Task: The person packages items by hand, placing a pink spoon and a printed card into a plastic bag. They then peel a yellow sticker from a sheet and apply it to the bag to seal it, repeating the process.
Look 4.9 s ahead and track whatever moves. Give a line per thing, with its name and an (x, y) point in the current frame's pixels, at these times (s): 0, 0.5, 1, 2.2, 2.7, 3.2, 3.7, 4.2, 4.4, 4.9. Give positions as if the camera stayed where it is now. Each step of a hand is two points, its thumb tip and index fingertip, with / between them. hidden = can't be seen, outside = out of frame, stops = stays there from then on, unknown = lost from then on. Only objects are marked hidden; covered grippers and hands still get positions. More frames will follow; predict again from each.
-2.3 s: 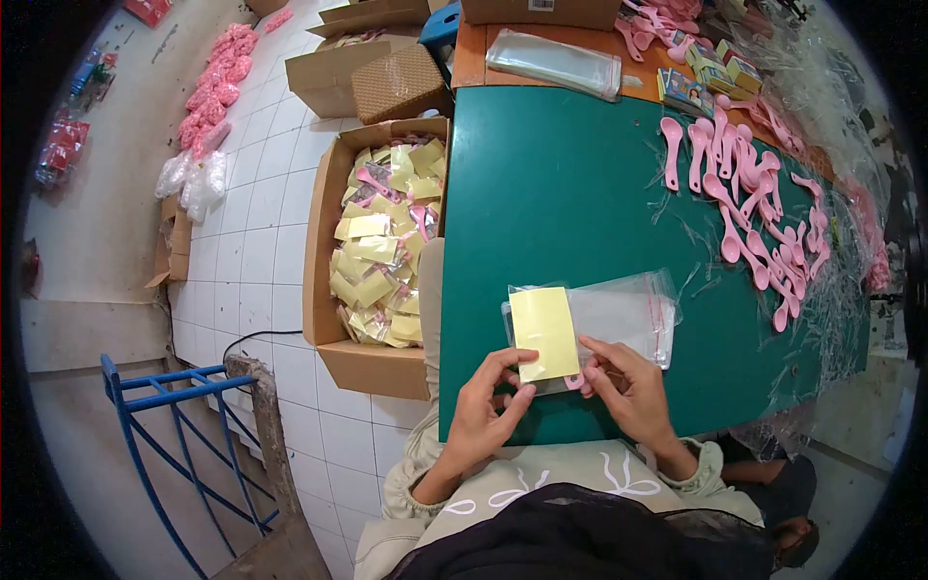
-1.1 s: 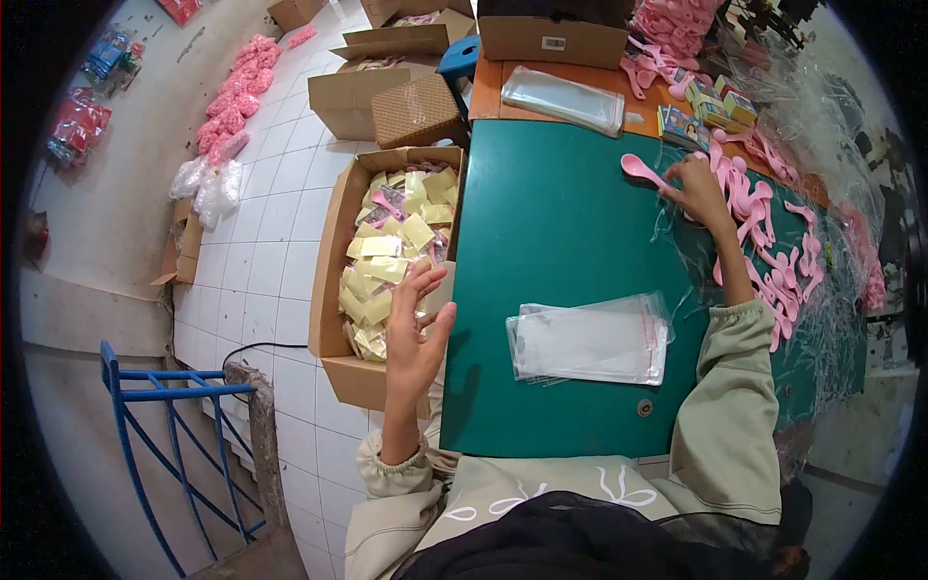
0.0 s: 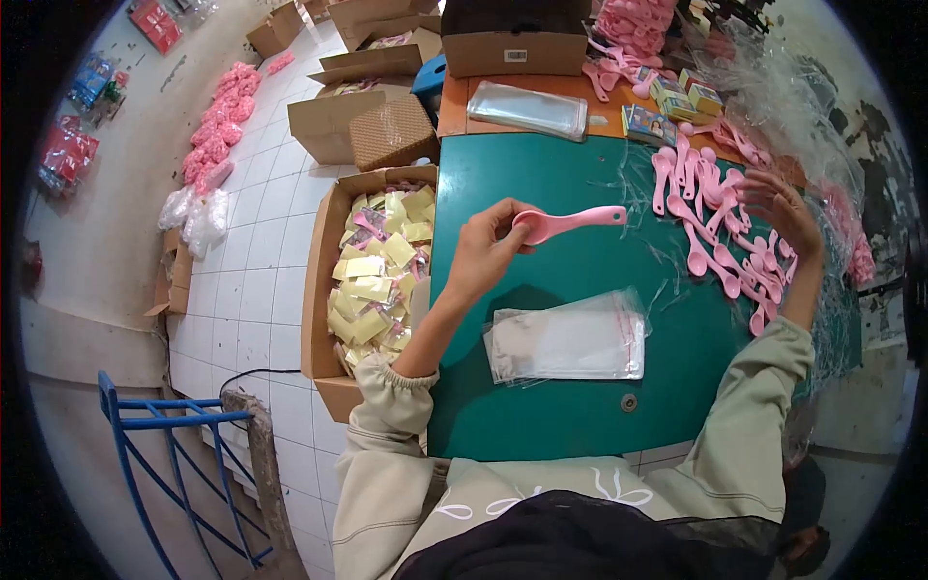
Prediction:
pink plastic spoon: (568, 222) (568, 243) (657, 202) (649, 265) (585, 289) (530, 253) (499, 270) (491, 316) (489, 347) (496, 372)
clear plastic bag: (568, 336) (568, 336) (577, 334) (571, 295) (582, 294) (559, 228) (533, 248) (526, 262) (531, 298) (535, 329)
printed card with yellow back: hidden hidden hidden hidden hidden hidden hidden (601, 217) (589, 285) (589, 328)
left hand: (529, 224)/(538, 219) (529, 238)/(540, 233) (590, 298)/(582, 275) (574, 289)/(564, 276) (577, 285)/(583, 268) (530, 217)/(556, 225) (491, 232)/(522, 242) (494, 260)/(519, 259) (505, 290)/(525, 294) (514, 316)/(531, 320)
right hand: (775, 196)/(751, 178) (744, 207)/(743, 177) (711, 202)/(711, 182) (699, 256)/(708, 251) (632, 262)/(645, 252) (647, 136)/(622, 147) (682, 121)/(690, 116) (644, 193)/(640, 175) (623, 255)/(614, 239) (616, 300)/(612, 291)

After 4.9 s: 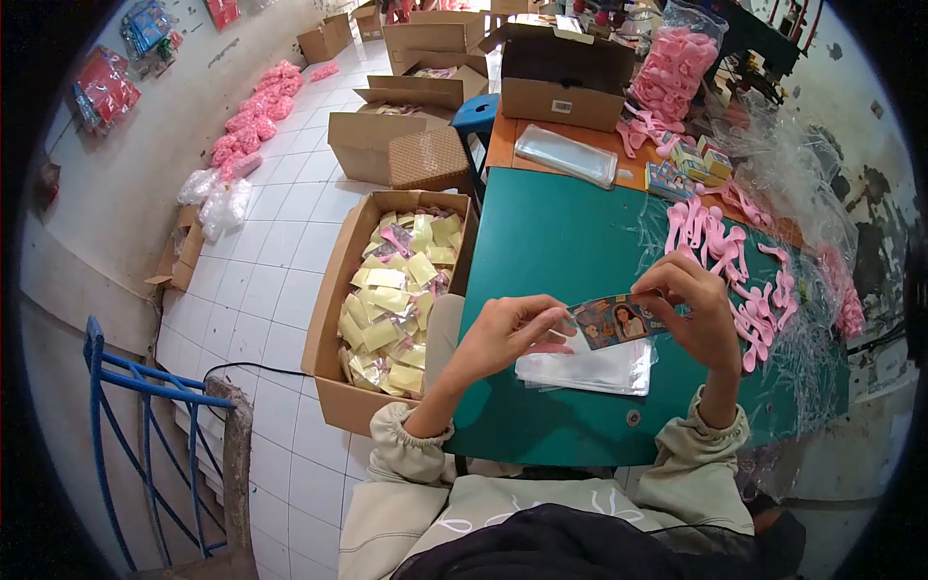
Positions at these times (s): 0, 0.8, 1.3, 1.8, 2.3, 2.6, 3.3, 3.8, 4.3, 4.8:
pink plastic spoon: (547, 345) (562, 328) (562, 317) (568, 312) (576, 310) (584, 307) (596, 270) (585, 277) (575, 284) (566, 291)
clear plastic bag: (571, 325) (585, 307) (582, 293) (593, 291) (602, 295) (605, 297) (605, 264) (561, 267) (560, 270) (559, 276)
printed card with yellow back: (621, 319) (634, 291) (640, 284) (638, 283) (617, 294) (610, 290) (596, 260) (560, 253) (560, 256) (557, 261)
left hand: (557, 310)/(566, 319) (577, 292)/(582, 299) (574, 278)/(580, 289) (585, 279)/(590, 284) (600, 280)/(603, 281) (603, 280)/(590, 256) (553, 267)/(540, 236) (545, 304)/(540, 271) (547, 302)/(539, 273) (544, 307)/(528, 268)
right hand: (643, 298)/(642, 288) (653, 274)/(653, 264) (664, 268)/(665, 257) (660, 268)/(662, 257) (633, 285)/(640, 269) (613, 293)/(627, 281) (626, 259)/(627, 249) (577, 324)/(573, 309) (566, 331)/(567, 318) (630, 316)/(634, 307)

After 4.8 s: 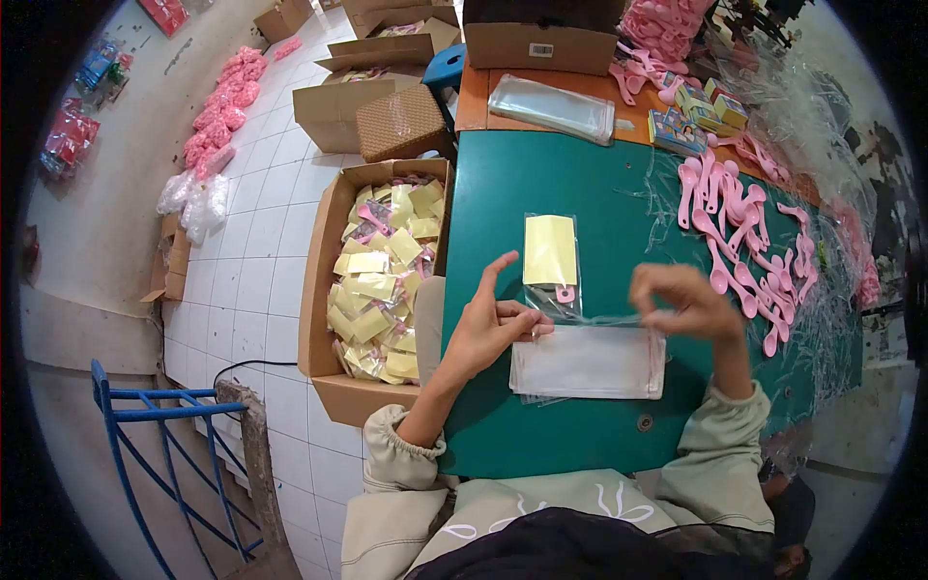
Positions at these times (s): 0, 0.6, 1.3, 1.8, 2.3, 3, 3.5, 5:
pink plastic spoon: (563, 287) (568, 297) (579, 304) (575, 307) (572, 307) (452, 287) hidden hidden
clear plastic bag: (552, 268) (554, 274) (562, 274) (555, 274) (554, 272) (427, 250) hidden hidden
printed card with yellow back: (550, 249) (552, 258) (561, 264) (554, 266) (553, 264) (425, 242) hidden hidden
pink plastic spoon: (712, 233) (712, 233) (712, 233) (712, 233) (712, 233) (704, 228) (708, 228) (659, 262)
clear plastic bag: hidden hidden hidden hidden (594, 353) (594, 353) (594, 353) (597, 288)
left hand: (537, 311)/(515, 260) (538, 313)/(544, 296) (537, 326)/(535, 318) (538, 322)/(530, 318) (536, 318)/(528, 311) (416, 307)/(400, 260) (574, 311)/(571, 280) (600, 270)/(593, 251)
right hand: (643, 329)/(647, 315) (584, 318)/(587, 298) (591, 321)/(597, 311) (586, 307)/(587, 306) (584, 299)/(591, 297) (689, 218)/(691, 209) (717, 233)/(724, 229) (675, 236)/(685, 217)

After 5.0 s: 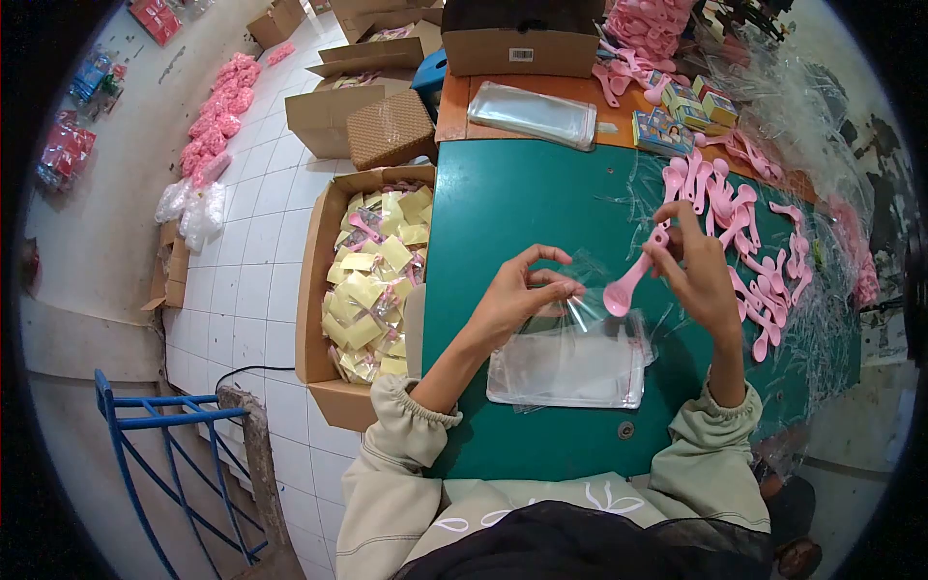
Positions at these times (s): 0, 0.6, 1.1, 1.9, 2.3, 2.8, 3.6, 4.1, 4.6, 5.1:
pink plastic spoon: (635, 273) (631, 256) (636, 255) (617, 273) (552, 310) (509, 315) (518, 325) (514, 326) (525, 332) (534, 345)
clear plastic bag: (571, 300) (573, 300) (570, 296) (578, 291) (559, 290) (539, 274) (543, 309) (550, 301) (561, 312) (559, 328)
printed card with yellow back: hidden hidden hidden hidden hidden hidden (605, 268) (609, 279) (597, 290) (575, 320)
left hand: (572, 283)/(567, 262) (581, 292)/(576, 268) (579, 286)/(574, 262) (573, 279)/(589, 284) (555, 264)/(578, 278) (521, 251)/(543, 261) (547, 277)/(564, 287) (543, 278)/(557, 288) (550, 297)/(552, 307) (566, 306)/(562, 280)
right hand: (649, 247)/(661, 227) (656, 226)/(672, 212) (658, 226)/(677, 213) (625, 247)/(645, 231) (597, 293)/(590, 265) (676, 122)/(689, 129) (632, 240)/(633, 224) (628, 258)/(629, 243) (621, 279)/(628, 261) (576, 324)/(579, 296)

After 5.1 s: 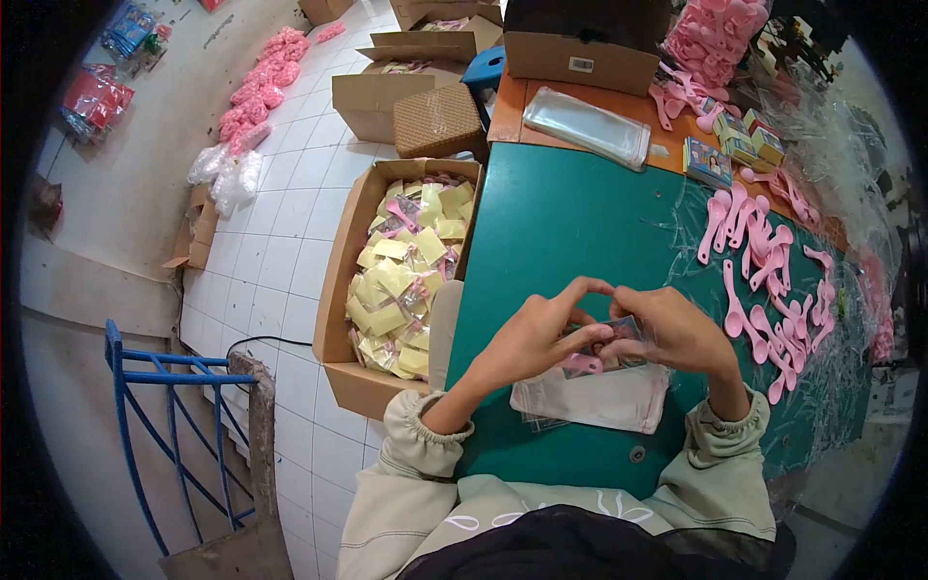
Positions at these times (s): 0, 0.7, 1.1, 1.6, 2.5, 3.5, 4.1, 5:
pink plastic spoon: (570, 362) (586, 309) (602, 258) (594, 268) (579, 286) (583, 282) (583, 285) hidden
clear plastic bag: (594, 348) (594, 299) (613, 254) (575, 256) (568, 269) (563, 251) (562, 252) hidden
printed card with yellow back: (612, 342) (597, 288) (606, 243) (576, 235) (567, 246) (562, 245) (560, 247) hidden
left hand: (606, 328)/(604, 300) (559, 301)/(555, 246) (548, 276)/(530, 232) (551, 308)/(545, 260) (545, 291)/(561, 275) (550, 298)/(541, 292) (549, 287)/(538, 278) (490, 283)/(472, 243)
right hand: (612, 346)/(619, 319) (633, 287)/(641, 283) (634, 261)/(643, 249) (574, 319)/(578, 303) (743, 247)/(749, 233) (595, 282)/(597, 285) (593, 276)/(599, 271) (706, 240)/(722, 248)

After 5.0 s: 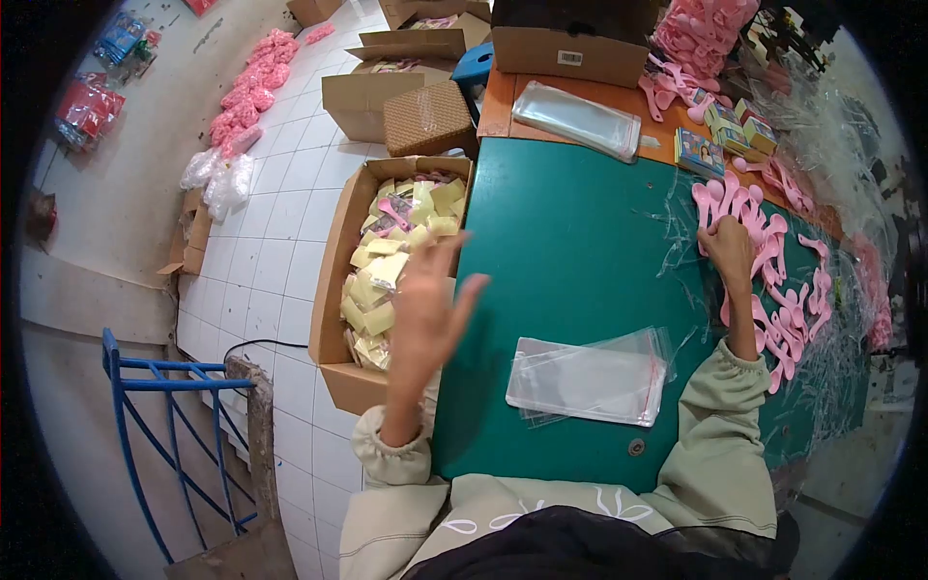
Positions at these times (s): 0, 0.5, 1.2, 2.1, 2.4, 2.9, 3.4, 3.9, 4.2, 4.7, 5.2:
pink plastic spoon: hidden (737, 206) (723, 227) (643, 262) (621, 277) (549, 302) (548, 307) (549, 318) (550, 320) (547, 322) (552, 331)
clear plastic bag: (592, 377) (606, 370) (612, 323) (607, 292) (606, 286) (575, 256) (581, 267) (583, 287) (584, 288) (581, 292) (579, 309)
printed card with yellow back: hidden hidden hidden hidden hidden hidden hidden (657, 243) (656, 248) (641, 272) (626, 299)
left hand: (482, 278)/(462, 237) (618, 355)/(621, 332) (614, 319)/(613, 299) (603, 297)/(600, 267) (595, 283)/(603, 271) (543, 234)/(571, 246) (552, 244)/(578, 253) (568, 262)/(587, 276) (568, 266)/(585, 280) (566, 269)/(580, 281) (575, 287)/(578, 295)
right hand: (699, 230)/(716, 238) (732, 218)/(739, 214) (751, 198)/(752, 180) (674, 227)/(685, 215) (654, 232)/(664, 231) (691, 147)/(658, 166) (729, 151)/(740, 146) (695, 226)/(699, 217) (695, 235)/(704, 227) (680, 254)/(688, 243) (659, 291)/(672, 275)

